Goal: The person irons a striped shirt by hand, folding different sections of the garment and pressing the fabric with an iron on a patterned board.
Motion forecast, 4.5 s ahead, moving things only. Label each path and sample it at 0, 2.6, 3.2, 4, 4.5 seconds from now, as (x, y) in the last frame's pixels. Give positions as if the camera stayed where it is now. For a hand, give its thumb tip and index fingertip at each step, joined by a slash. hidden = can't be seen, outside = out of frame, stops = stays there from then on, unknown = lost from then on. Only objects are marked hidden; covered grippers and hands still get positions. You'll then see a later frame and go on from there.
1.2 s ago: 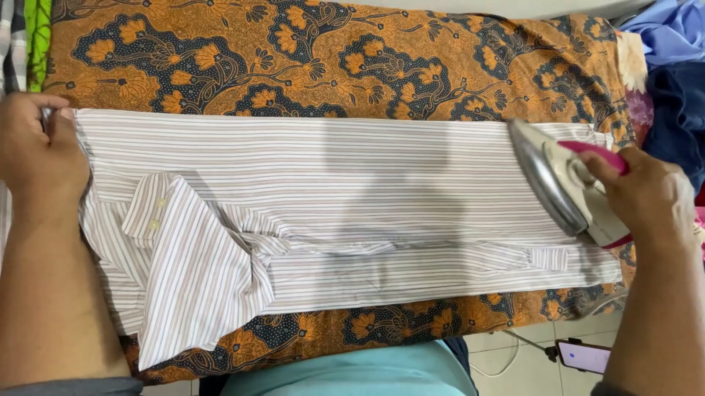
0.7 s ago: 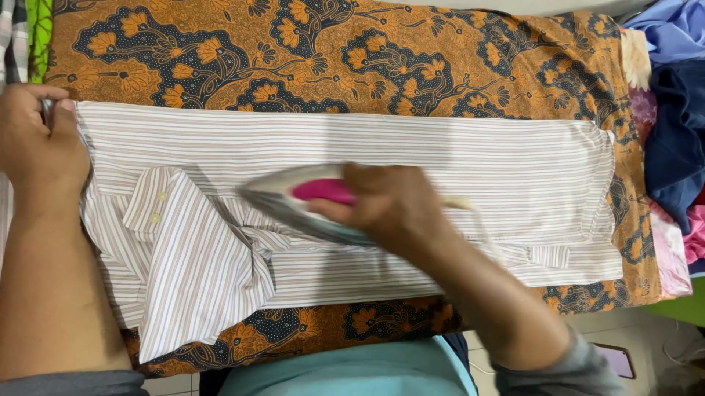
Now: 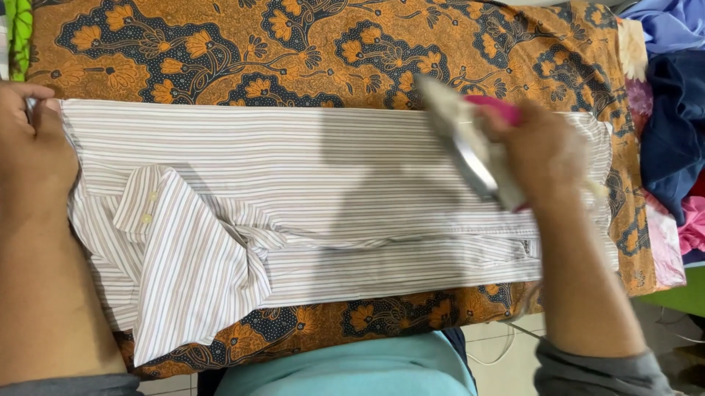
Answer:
white and pink clothes iron: (476, 143) (679, 151) (649, 147) stops
white striped shirt: (331, 206) hidden (335, 160) (348, 158) (343, 166)
right hand: (475, 112)/(512, 134) outside (331, 170)/(333, 140) (219, 210)/(219, 178) (204, 222)/(211, 157)

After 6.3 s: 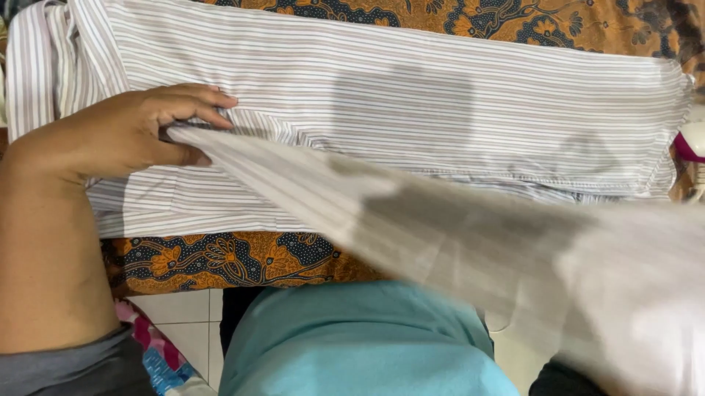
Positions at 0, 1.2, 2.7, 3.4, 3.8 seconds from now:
left hand: (203, 165)/(233, 129) (186, 73)/(178, 71) (269, 115)/(272, 69) (331, 224)/(320, 176) (300, 187)/(317, 177)

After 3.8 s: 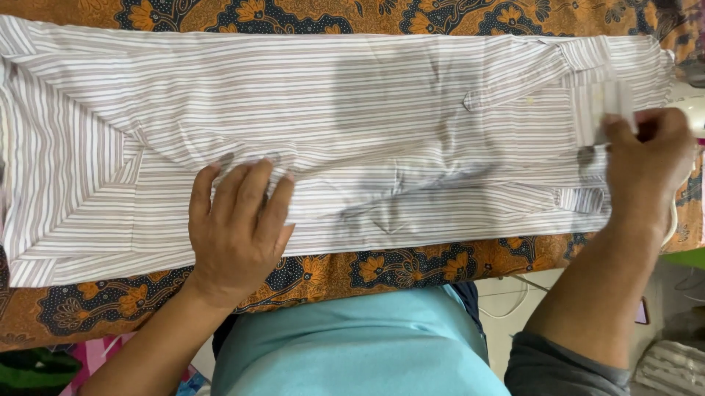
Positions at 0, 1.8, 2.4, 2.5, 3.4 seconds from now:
white and pink clothes iron: (691, 114) hidden (247, 153) (166, 120) (264, 183)
white striped shirt: (331, 148) (305, 147) (312, 141) (310, 144) (308, 146)
left hand: (273, 192)/(288, 180) (27, 55)/(2, 45) (20, 48)/(2, 39) stops

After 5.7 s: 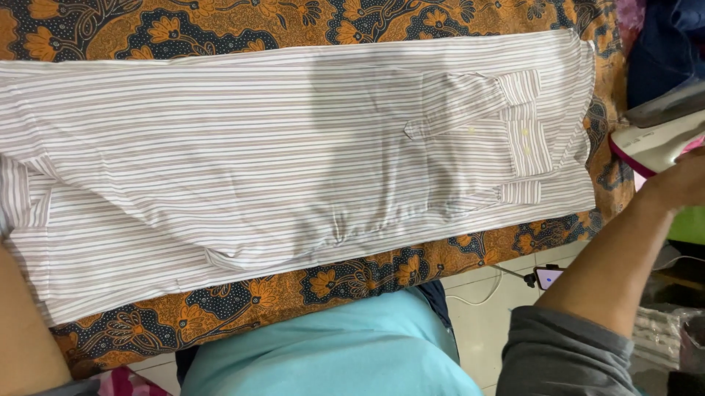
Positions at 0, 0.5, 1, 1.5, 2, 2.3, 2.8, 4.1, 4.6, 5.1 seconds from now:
white and pink clothes iron: (661, 134) (652, 164) (602, 155) stops
white striped shirt: hidden hidden (294, 160) (285, 153) (286, 154) (288, 154) (230, 163) (220, 162) (212, 162) (210, 164)
right hand: outside/(685, 158) outside/(679, 187) (570, 136)/(595, 118) (543, 112)/(555, 114) (548, 104)/(553, 88) (583, 95)/(572, 60) (472, 105)/(476, 89) (384, 169)/(389, 89) (366, 182)/(362, 104) (364, 183)/(359, 108)

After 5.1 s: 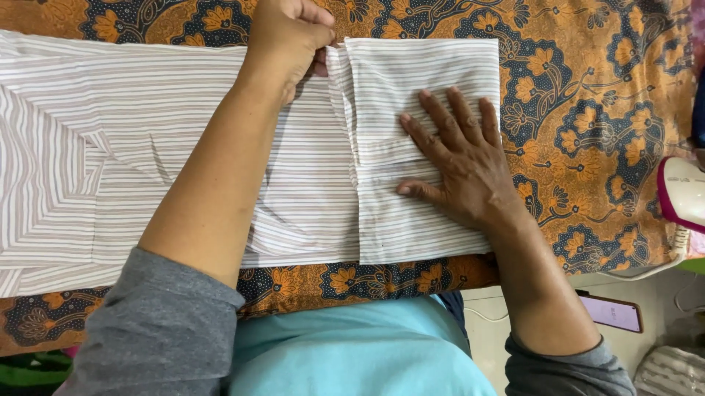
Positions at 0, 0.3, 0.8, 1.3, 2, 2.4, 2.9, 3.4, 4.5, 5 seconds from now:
white striped shirt: (248, 157) (252, 157) (253, 161) (346, 148) (327, 149) (324, 149) (316, 150) (318, 159) (310, 156) (309, 156)
left hand: (327, 35)/(331, 25) (395, 103)/(399, 62) (242, 183)/(222, 131) (229, 201)/(212, 141) (236, 132)/(188, 79) (228, 134)/(190, 89) (229, 134)/(193, 94) (232, 132)/(201, 99) (518, 173)/(516, 132) (516, 151)/(529, 106)
right hand: (400, 192)/(403, 114) (409, 183)/(413, 112) (506, 149)/(502, 133) (587, 128)/(604, 140) (590, 112)/(597, 130) (584, 106)/(633, 83) (471, 167)/(495, 101) outside (580, 155)/(580, 148) (510, 159)/(512, 135)

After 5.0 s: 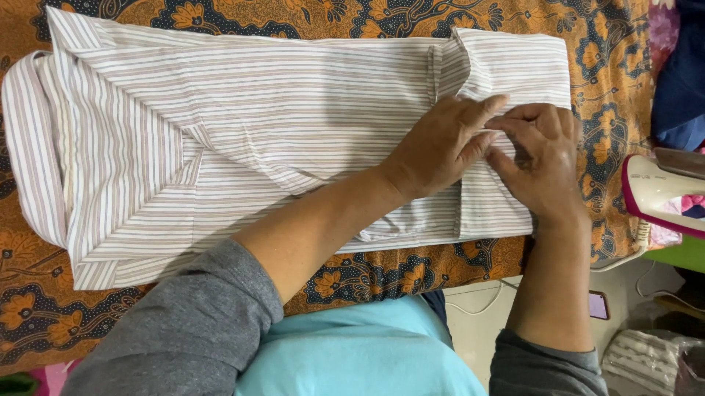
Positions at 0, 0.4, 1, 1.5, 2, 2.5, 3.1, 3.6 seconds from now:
white and pink clothes iron: (665, 192) (665, 192) (665, 192) (665, 192) (665, 192) (665, 192) (649, 200) (518, 134)
white striped shirt: (292, 148) (291, 149) (292, 148) (288, 146) (287, 150) (309, 151) (302, 146) (300, 150)
left hand: (494, 140)/(506, 96) (475, 120)/(486, 87) (467, 143)/(492, 127) (477, 155)/(472, 91) (476, 162)/(474, 90) unknown
right hand: (488, 147)/(490, 124) (492, 127)/(492, 129) (544, 120)/(544, 121) (486, 128)/(514, 79) (532, 60)/(566, 27) (689, 246)/outside outside/(696, 180) (567, 71)/(597, 113)

